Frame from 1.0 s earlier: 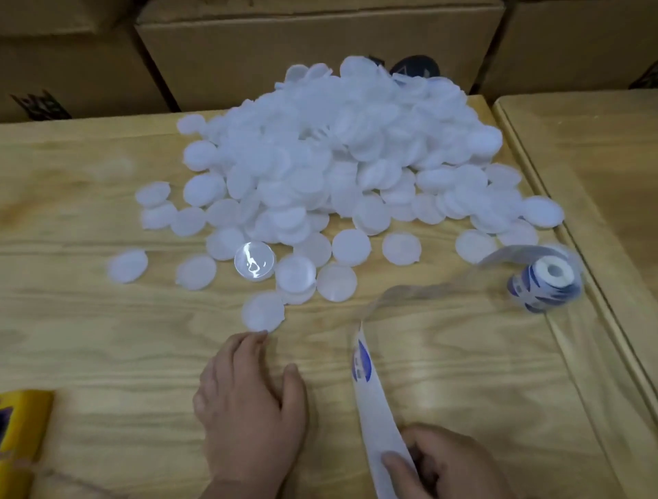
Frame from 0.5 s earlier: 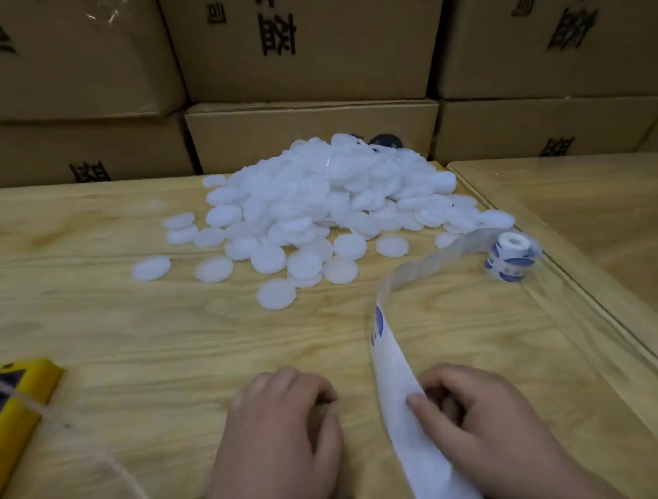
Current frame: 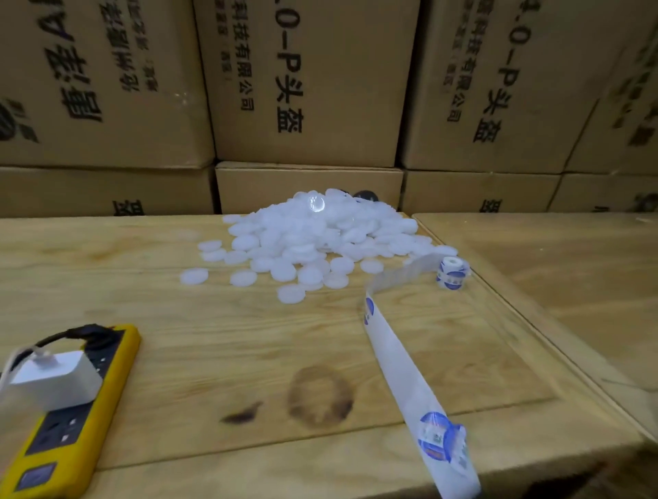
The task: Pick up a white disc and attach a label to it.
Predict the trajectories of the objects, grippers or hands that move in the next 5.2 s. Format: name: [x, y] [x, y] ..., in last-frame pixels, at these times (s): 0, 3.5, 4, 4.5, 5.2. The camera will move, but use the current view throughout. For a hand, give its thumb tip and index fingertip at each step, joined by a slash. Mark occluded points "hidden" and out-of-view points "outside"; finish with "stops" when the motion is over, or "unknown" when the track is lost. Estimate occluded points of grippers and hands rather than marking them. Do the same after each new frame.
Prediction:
label roll with trailing backing strip: [389, 350] hidden [367, 306] [361, 312] [368, 304]
white plastic disc: [291, 294] [291, 294] [298, 298] [307, 296] [339, 297]
round blue and white label: hidden hidden hidden [356, 309] [356, 292]

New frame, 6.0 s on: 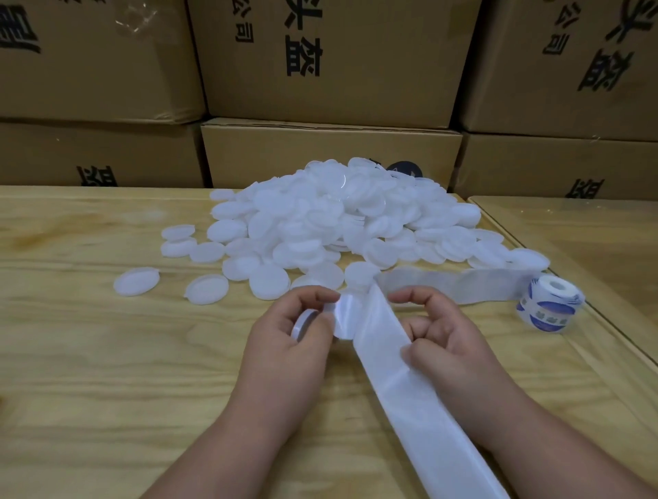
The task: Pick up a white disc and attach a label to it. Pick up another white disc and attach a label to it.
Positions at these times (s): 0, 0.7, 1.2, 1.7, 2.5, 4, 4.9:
label roll with trailing backing strip: [382, 345] [386, 384] [386, 384] [386, 384] [386, 384] [386, 376] [383, 381]
white plastic disc: [303, 324] [313, 329] [323, 319] [326, 319] [338, 327] [267, 320] [205, 334]
round blue and white label: [349, 315] [362, 325] [401, 288] [364, 319] [345, 329] [268, 320] [206, 332]
left hand: [328, 313]/[339, 299] [344, 316]/[358, 316] [349, 314]/[339, 284] [322, 345]/[345, 292] [328, 326]/[356, 295] [293, 300]/[275, 289] [328, 338]/[330, 310]
right hand: [406, 356]/[385, 308] [379, 329]/[381, 327] [413, 303]/[420, 309] [384, 323]/[389, 334] [365, 326]/[367, 342] [396, 314]/[385, 313] [380, 321]/[398, 344]

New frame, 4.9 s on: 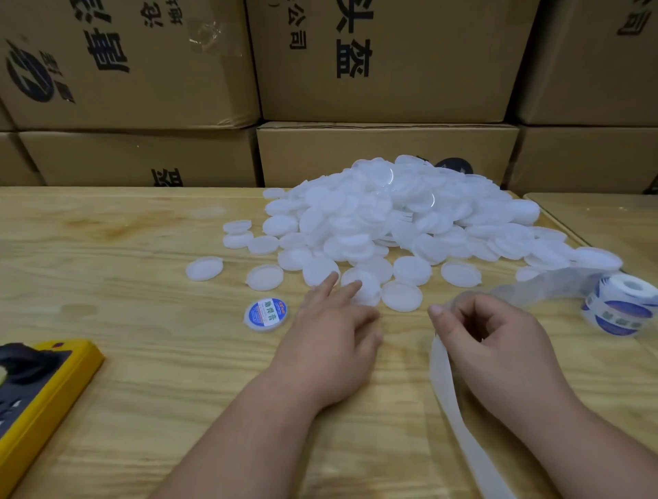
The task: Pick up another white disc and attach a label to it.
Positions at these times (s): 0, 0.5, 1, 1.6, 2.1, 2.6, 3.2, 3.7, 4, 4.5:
label roll with trailing backing strip: [440, 365] [446, 369] [449, 363] [446, 363] [448, 370] [441, 370] [434, 384] [439, 372] [436, 351] [458, 373]
white plastic disc: [361, 285] [367, 301] [370, 316] [407, 315] [383, 318] [383, 320] [385, 321] [386, 321] [382, 319] [366, 306]
round blue and white label: hidden hidden hidden hidden hidden hidden hidden hidden [411, 331] [404, 315]
left hand: [380, 326]/[380, 300] [383, 325]/[378, 310] [390, 322]/[375, 272] [394, 305]/[405, 335] [430, 324]/[409, 312] [419, 326]/[411, 316] [418, 329]/[412, 316] [423, 327]/[415, 311] [399, 323]/[407, 314] [383, 312]/[396, 303]
right hand: [435, 310]/[452, 334] [434, 329]/[451, 349] [432, 322]/[438, 339] [432, 323]/[440, 340] [418, 327]/[423, 331] [421, 338]/[412, 326] [411, 353]/[415, 355] [432, 348]/[410, 338] [450, 349]/[433, 322] [437, 328]/[437, 314]

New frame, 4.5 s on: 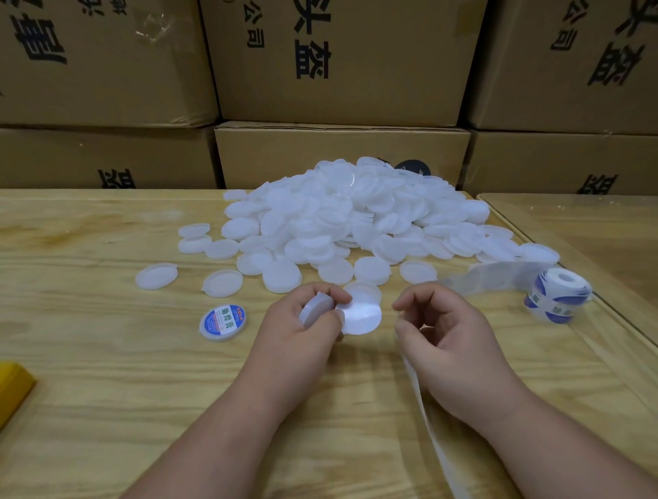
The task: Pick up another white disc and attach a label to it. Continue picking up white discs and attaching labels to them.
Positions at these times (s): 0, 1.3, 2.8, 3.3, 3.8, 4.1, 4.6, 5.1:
label roll with trailing backing strip: [411, 370] [412, 378] [408, 367] [405, 350] [408, 356] [404, 354] [410, 345] [387, 368]
white plastic disc: [317, 310] [352, 319] [223, 283] [178, 319] stops
round blue and white label: [360, 316] [359, 322] [223, 282] hidden hidden hidden hidden hidden
round blue and white label: hidden hidden hidden hidden hidden hidden [408, 300] [386, 305]
left hand: [339, 314]/[352, 304] [345, 322]/[373, 293] [230, 281]/[199, 254] [266, 282]/[259, 251] [348, 331]/[339, 334] [353, 310]/[344, 326] [353, 301]/[359, 290] [387, 331]/[372, 316]
right hand: [393, 326]/[391, 313] [372, 322]/[379, 335] [392, 316]/[381, 314] [441, 297]/[429, 300] [399, 304]/[402, 279] [403, 301]/[410, 311] [400, 305]/[406, 299] [377, 331]/[373, 333]

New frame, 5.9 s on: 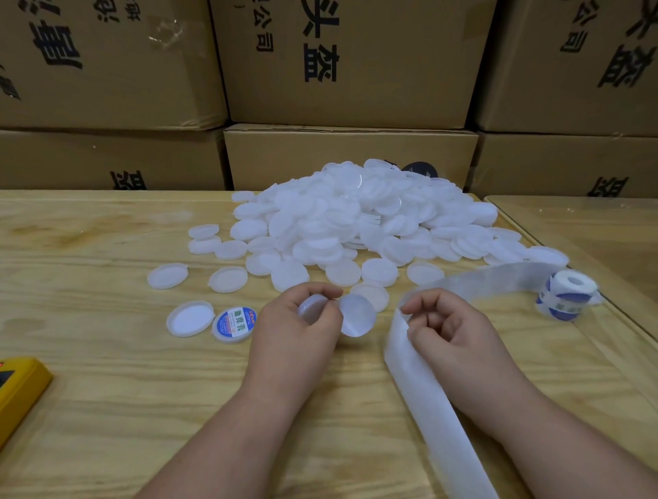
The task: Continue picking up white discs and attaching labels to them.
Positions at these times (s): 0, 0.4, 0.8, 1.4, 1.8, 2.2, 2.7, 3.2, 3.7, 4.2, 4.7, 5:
label roll with trailing backing strip: [403, 355] [417, 373] [417, 373] [417, 373] [417, 373] [417, 373] [417, 373] [417, 373] [449, 391] [458, 394] [460, 392] [450, 390]
white plastic disc: [315, 308] [321, 315] [326, 316] [334, 324] [344, 310] [352, 324] [359, 327] [351, 319] [324, 317] [275, 320] [229, 344] [229, 344]
white plastic disc: [371, 295] [371, 295] [371, 295] [371, 295] [371, 295] [371, 295] [371, 295] [371, 295] [371, 295] [371, 295] [371, 295] [378, 311]
round blue and white label: [356, 315] [372, 320] [375, 322] [381, 302] [382, 316] [366, 329] [365, 329] [355, 320] [327, 317] [277, 321] [228, 343] [228, 343]
left hand: [333, 303]/[343, 287] [352, 305]/[354, 293] [354, 308]/[355, 303] [349, 292]/[354, 297] [328, 290]/[356, 279] [345, 330]/[373, 302] [359, 321]/[381, 304] [360, 329]/[370, 297] [306, 268]/[317, 265] [268, 290]/[281, 280] [370, 326]/[360, 282] [391, 336]/[375, 318]
right hand: [409, 326]/[400, 315] [400, 326]/[390, 318] [394, 327]/[390, 319] [396, 312]/[403, 311] [397, 326]/[397, 323] [380, 328]/[386, 343] [384, 326]/[380, 340] [395, 331]/[371, 322] [441, 299]/[431, 296] [457, 288]/[473, 321] [453, 325]/[458, 355] [435, 328]/[442, 344]

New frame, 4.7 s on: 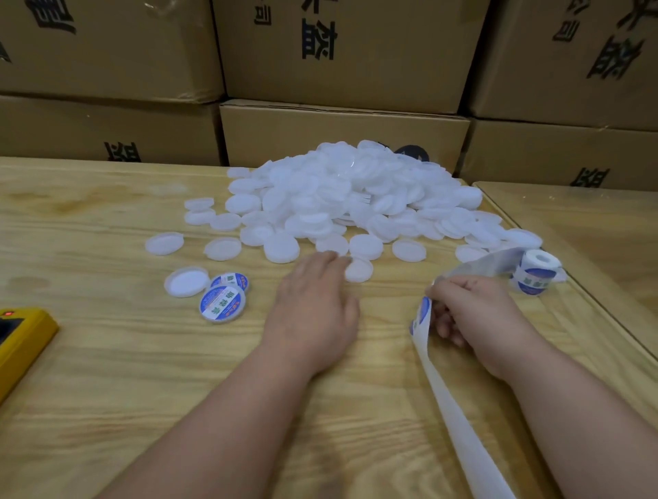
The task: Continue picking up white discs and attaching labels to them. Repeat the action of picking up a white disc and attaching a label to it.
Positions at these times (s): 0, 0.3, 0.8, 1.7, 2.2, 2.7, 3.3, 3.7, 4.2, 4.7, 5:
label roll with trailing backing strip: [422, 334] [415, 336] [415, 327] [396, 337] [393, 327] stops
white plastic disc: [358, 270] [362, 280] [362, 285] [362, 297] [350, 287] [327, 280] [336, 286] [348, 268] [355, 280] [360, 283] [355, 280]
round blue and white label: [422, 314] [422, 314] [422, 314] [393, 303] [379, 297] [361, 266] [383, 256] [394, 258] [362, 279] stops
left hand: [354, 292]/[347, 252] [372, 301]/[359, 286] [357, 266]/[363, 266] [405, 308]/[395, 286] [382, 291]/[388, 277] [346, 270]/[362, 262] [334, 247]/[353, 247] [331, 246]/[355, 242] [344, 271]/[373, 258] [360, 248]/[379, 258] [363, 257]/[376, 258]
right hand: [428, 292]/[429, 315] [412, 294]/[417, 308] [404, 288]/[408, 302] [384, 303]/[384, 315] [391, 293]/[397, 310] [391, 278]/[395, 258] [402, 269]/[403, 268] [410, 266]/[411, 273] [380, 280]/[374, 289] stops

